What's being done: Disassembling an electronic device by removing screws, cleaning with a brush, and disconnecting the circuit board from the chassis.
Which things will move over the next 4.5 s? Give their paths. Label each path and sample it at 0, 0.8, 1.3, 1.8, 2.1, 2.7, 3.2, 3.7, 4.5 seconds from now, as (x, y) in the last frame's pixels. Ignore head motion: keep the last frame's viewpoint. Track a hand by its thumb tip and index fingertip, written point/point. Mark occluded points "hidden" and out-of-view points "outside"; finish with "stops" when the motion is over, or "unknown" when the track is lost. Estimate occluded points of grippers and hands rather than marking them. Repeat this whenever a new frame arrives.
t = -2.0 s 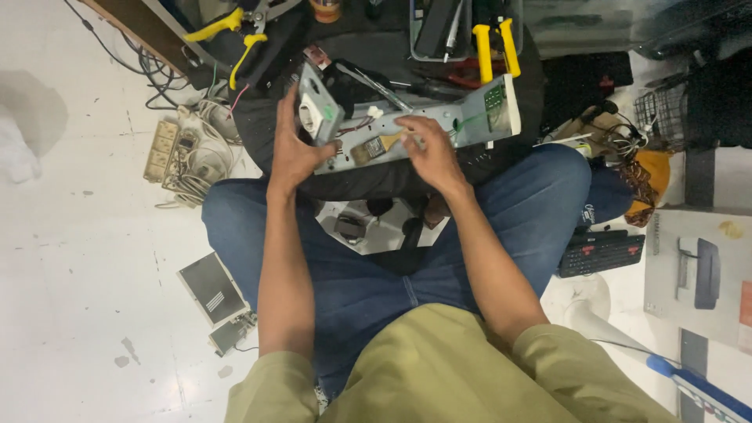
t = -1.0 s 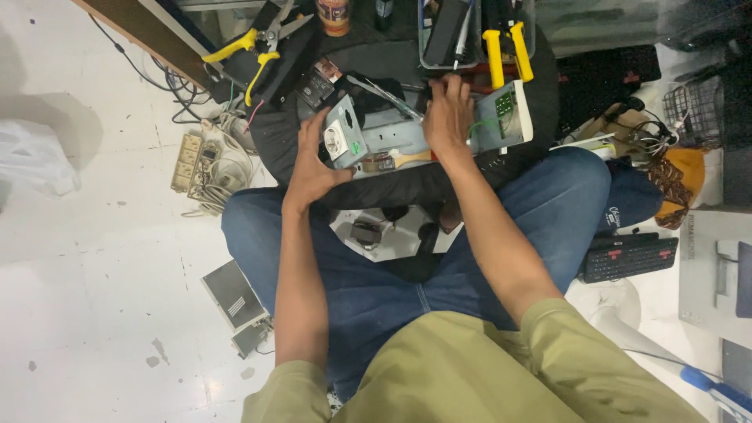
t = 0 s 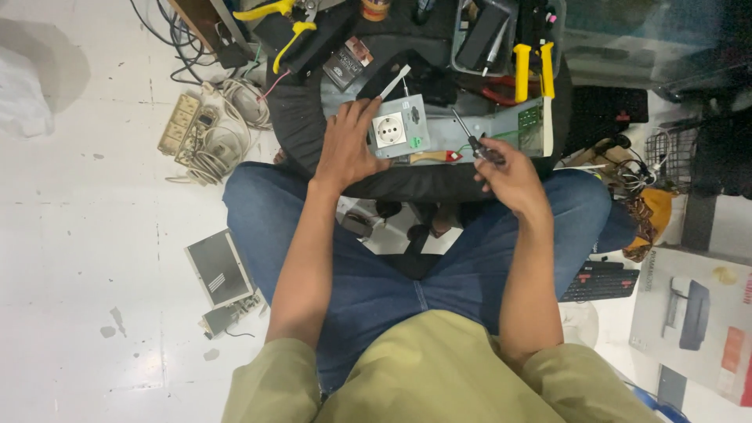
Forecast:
dark-handled screwdriver: (477, 141) (483, 125) (430, 119) (422, 120) (406, 123) (399, 124) (402, 131) (406, 131) (407, 124)
right hand: (478, 160)/(482, 142) (532, 118)/(519, 105) (442, 117)/(450, 97) (421, 121)/(437, 102) (387, 133)/(410, 100) (409, 111)/(398, 116) (411, 121)/(400, 133) (408, 124)/(425, 131) (410, 130)/(434, 127)

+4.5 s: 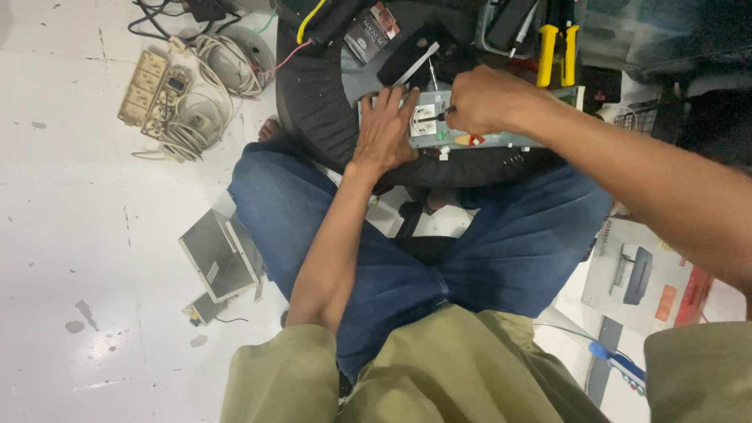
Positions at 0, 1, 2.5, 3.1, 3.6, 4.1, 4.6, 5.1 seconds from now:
right hand: (448, 122)/(470, 119) (456, 117)/(472, 134) (450, 116)/(473, 122) (437, 127)/(456, 140) (451, 115)/(463, 133) (451, 118)/(469, 129) (454, 127)/(464, 131) (454, 130)/(454, 133)

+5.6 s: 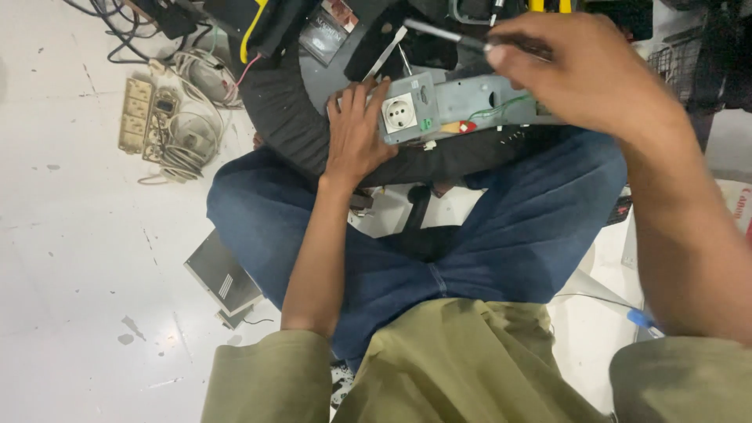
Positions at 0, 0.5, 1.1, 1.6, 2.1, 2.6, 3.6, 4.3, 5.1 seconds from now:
grey metal socket panel: (392, 114) (387, 108) (389, 113) (377, 114) (387, 117) stops
dark-handled screwdriver: (479, 45) (491, 96) (479, 92) (459, 81) (435, 61) (434, 71) (434, 71) (434, 71) (428, 73)
clear-handled tester screwdriver: hidden hidden hidden (444, 38) (444, 38) (437, 47) (500, 84) (464, 62) (435, 45)
left hand: (393, 144)/(386, 77) (392, 139)/(377, 70) (402, 141)/(373, 72) (391, 146)/(361, 69) (382, 149)/(385, 73) (383, 149)/(385, 76) (380, 149)/(377, 78) (379, 157)/(383, 86) (382, 154)/(385, 86)
right hand: (496, 55)/(489, 43) (509, 115)/(495, 107) (500, 116)/(488, 107) (466, 110)/(469, 90) (450, 89)/(446, 67) (449, 62)/(447, 45) (524, 98)/(520, 83) (483, 75)/(488, 66) (432, 89)/(434, 74)

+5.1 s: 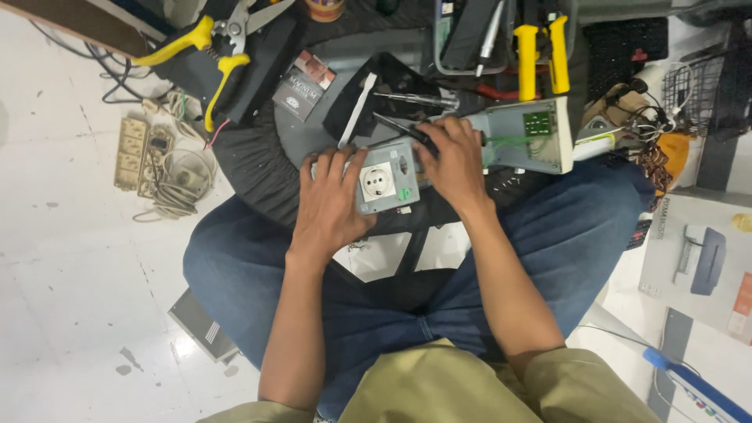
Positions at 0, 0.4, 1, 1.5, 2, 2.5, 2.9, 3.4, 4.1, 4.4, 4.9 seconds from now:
dark-handled screwdriver: (411, 133) (487, 150) (456, 213) (451, 214) (458, 251) (445, 262) (443, 261) (444, 222) (467, 226) (480, 198) (452, 181)
left hand: (365, 214)/(364, 149) (372, 215)/(362, 146) (448, 235)/(436, 201) (428, 229)/(432, 209) (450, 259)/(448, 239) (451, 263)/(452, 246) (449, 260)/(447, 252) (441, 214)/(457, 211) (451, 219)/(459, 208) (430, 223)/(427, 195) (356, 231)/(337, 155)
right hand: (418, 144)/(420, 130) (476, 158)/(462, 146) (475, 188)/(467, 192) (480, 212)/(467, 197) (469, 252)/(455, 236) (457, 259)/(454, 251) (457, 254)/(460, 258) (503, 224)/(512, 212) (487, 227)/(499, 210) (500, 194)/(509, 182) (462, 176)/(483, 161)

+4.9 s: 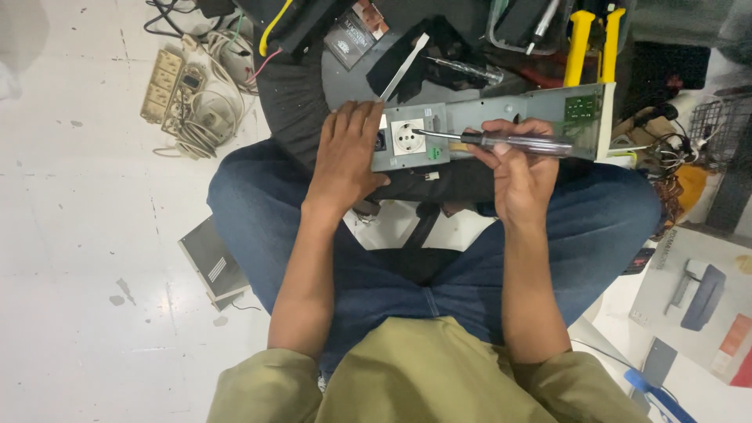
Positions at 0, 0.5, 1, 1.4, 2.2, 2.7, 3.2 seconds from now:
dark-handled screwdriver: (493, 140) (486, 179) (560, 205) (519, 192) (467, 190) (468, 198) (453, 200)
left hand: (382, 186)/(379, 103) (441, 170)/(439, 159) (285, 114)/(315, 116) (465, 205)/(464, 214) (442, 218)/(446, 210) (435, 209)/(430, 203) (416, 206)/(421, 195)
right hand: (501, 142)/(523, 130) (512, 184)/(516, 168) (568, 201)/(559, 194) (536, 178)/(526, 170) (461, 182)/(457, 177) (463, 191)/(469, 181) (449, 199)/(456, 193)

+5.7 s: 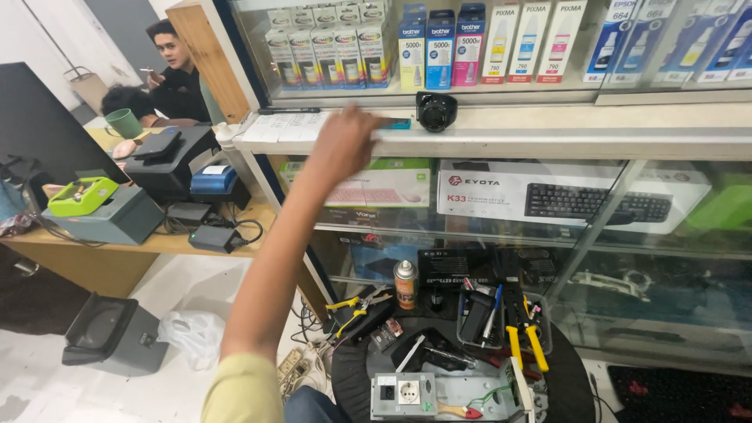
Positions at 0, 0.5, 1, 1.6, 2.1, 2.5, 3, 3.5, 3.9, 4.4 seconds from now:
dark-handled screwdriver: hidden hidden outside (446, 417) (443, 419) (434, 412) (440, 411) (434, 410) (415, 333) (402, 340)
small teal tool: (396, 123) (394, 96) hidden hidden hidden hidden hidden hidden hidden hidden
black rectangular case with silver pen: (477, 318) (477, 318) (477, 318) (477, 318) (477, 318) (484, 300) (496, 322) (495, 322) (442, 339) (423, 339)
left hand: (368, 139)/(390, 129) (376, 98)/(391, 92) unknown

